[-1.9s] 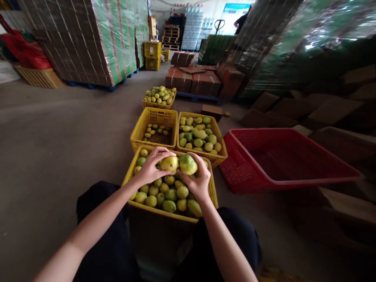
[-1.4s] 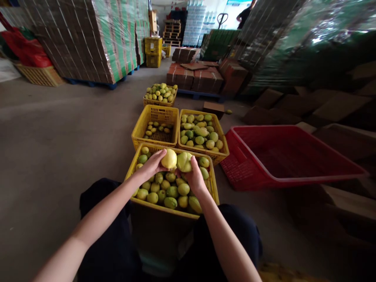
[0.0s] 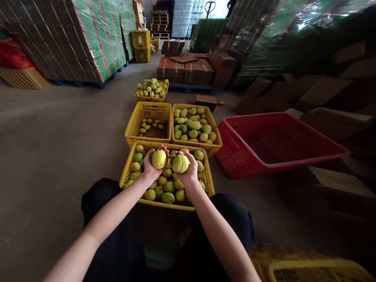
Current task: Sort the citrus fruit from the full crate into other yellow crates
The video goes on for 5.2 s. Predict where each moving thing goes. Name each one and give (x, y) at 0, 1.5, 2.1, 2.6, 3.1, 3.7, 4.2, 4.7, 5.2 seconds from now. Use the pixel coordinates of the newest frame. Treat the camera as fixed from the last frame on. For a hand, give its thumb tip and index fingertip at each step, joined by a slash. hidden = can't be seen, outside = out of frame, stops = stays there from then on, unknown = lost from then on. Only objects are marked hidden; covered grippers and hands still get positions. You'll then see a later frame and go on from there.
smooth yellow lemon: (159, 159) (157, 158) (157, 159) (154, 155) (133, 146) (138, 147) hidden hidden hidden
ridged green lemon: (180, 164) (182, 161) (182, 163) (177, 165) (160, 152) (171, 154) hidden hidden hidden
left hand: (157, 151)/(161, 144) (155, 150)/(160, 141) (154, 150)/(159, 142) (150, 149)/(154, 143) (127, 141)/(129, 134) (134, 144)/(137, 139) unknown
right hand: (184, 151)/(182, 152) (187, 152)/(184, 150) (186, 154)/(185, 152) (179, 160)/(177, 156) (164, 144)/(160, 143) (182, 148)/(180, 145) (180, 149)/(182, 146) (200, 141)/(204, 141) (200, 142)/(203, 139)

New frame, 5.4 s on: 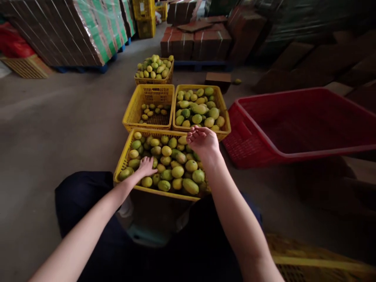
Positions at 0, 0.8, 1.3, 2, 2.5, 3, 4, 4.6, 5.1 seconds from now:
blemished yellow lemon: hidden (130, 144) (124, 138) (124, 137) (128, 135) (146, 140) (146, 148) (152, 144) (153, 145)
large green lemon: hidden hidden hidden hidden (160, 132) (170, 142) (161, 157) (168, 149) (176, 142)
left hand: (159, 165)/(153, 161) (125, 132)/(132, 132) (116, 132)/(121, 127) (116, 131)/(121, 127) (123, 126)/(127, 123) (143, 131)/(146, 126) (145, 134)/(144, 135) (149, 136)/(153, 134) (149, 136)/(155, 134)

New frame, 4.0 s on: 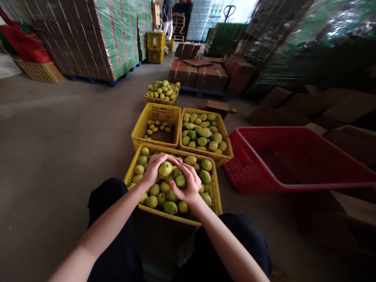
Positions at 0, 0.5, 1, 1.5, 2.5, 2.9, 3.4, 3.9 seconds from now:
large green lemon: (180, 179) (180, 169) (187, 163) (190, 164) (184, 167) (184, 170) (186, 174) (189, 167)
left hand: (165, 154)/(166, 156) (162, 155)/(167, 154) (162, 155)/(168, 153) (163, 156)/(169, 155) (160, 151)/(166, 149) (161, 149)/(167, 148) (162, 152)/(166, 153) (163, 152)/(165, 154)
right hand: (172, 178)/(174, 165) (180, 156)/(178, 161) (190, 154)/(190, 157) (192, 155)/(192, 156) (187, 155)/(186, 152) (184, 162)/(185, 155) (182, 169)/(186, 162) (191, 155)/(189, 156)

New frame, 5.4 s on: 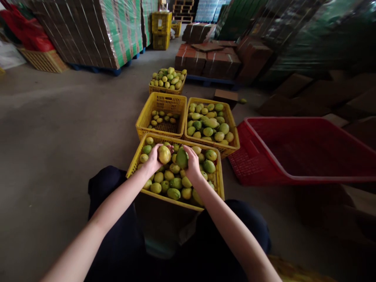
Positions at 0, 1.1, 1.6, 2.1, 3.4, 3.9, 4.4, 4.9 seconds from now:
blemished yellow lemon: (164, 154) (166, 161) (166, 161) (174, 155) (184, 150) (182, 154) stops
large green lemon: (182, 158) (173, 154) (174, 153) (168, 147) (172, 149) (169, 148) stops
left hand: (163, 145)/(169, 143) (164, 146)/(167, 149) (165, 146)/(168, 149) (165, 140)/(171, 144) (167, 141)/(172, 136) (164, 140)/(171, 145) (169, 143)/(172, 147) (164, 144)/(167, 145)
right hand: (182, 145)/(181, 147) (155, 172)/(162, 152) (156, 167)/(165, 154) (165, 159)/(172, 146) (184, 144)/(184, 141) (182, 144)/(180, 153) (180, 146)/(183, 150) (181, 149)/(184, 149)

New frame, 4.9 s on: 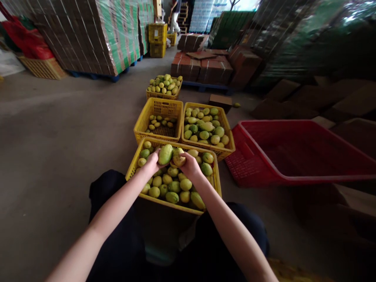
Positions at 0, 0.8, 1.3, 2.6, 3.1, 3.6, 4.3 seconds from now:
blemished yellow lemon: (179, 159) (182, 155) (184, 157) (184, 162) (183, 163) (186, 165) (183, 161)
left hand: (161, 148)/(165, 148) (170, 146)/(172, 141) (167, 144)/(169, 143) (166, 145)/(168, 148) (160, 151)/(166, 150) (154, 150)/(161, 146) (156, 149)/(163, 147)
right hand: (178, 153)/(181, 153) (174, 154)/(181, 152) (183, 149)/(185, 152) (185, 148)/(184, 153) (184, 155)/(182, 155) (187, 158)/(184, 158) (184, 156)/(181, 155)

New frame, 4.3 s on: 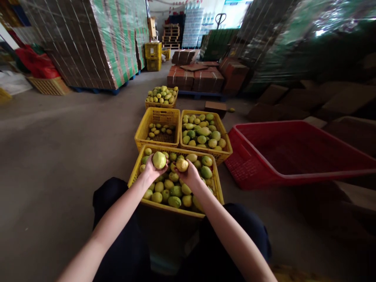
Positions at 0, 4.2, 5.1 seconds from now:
large green lemon: (159, 161) (197, 125) hidden
left hand: (156, 154)/(163, 152) (201, 127)/(201, 125) (162, 172)/(155, 170)
right hand: (183, 159)/(180, 159) (191, 175)/(189, 174) (185, 181)/(187, 178)

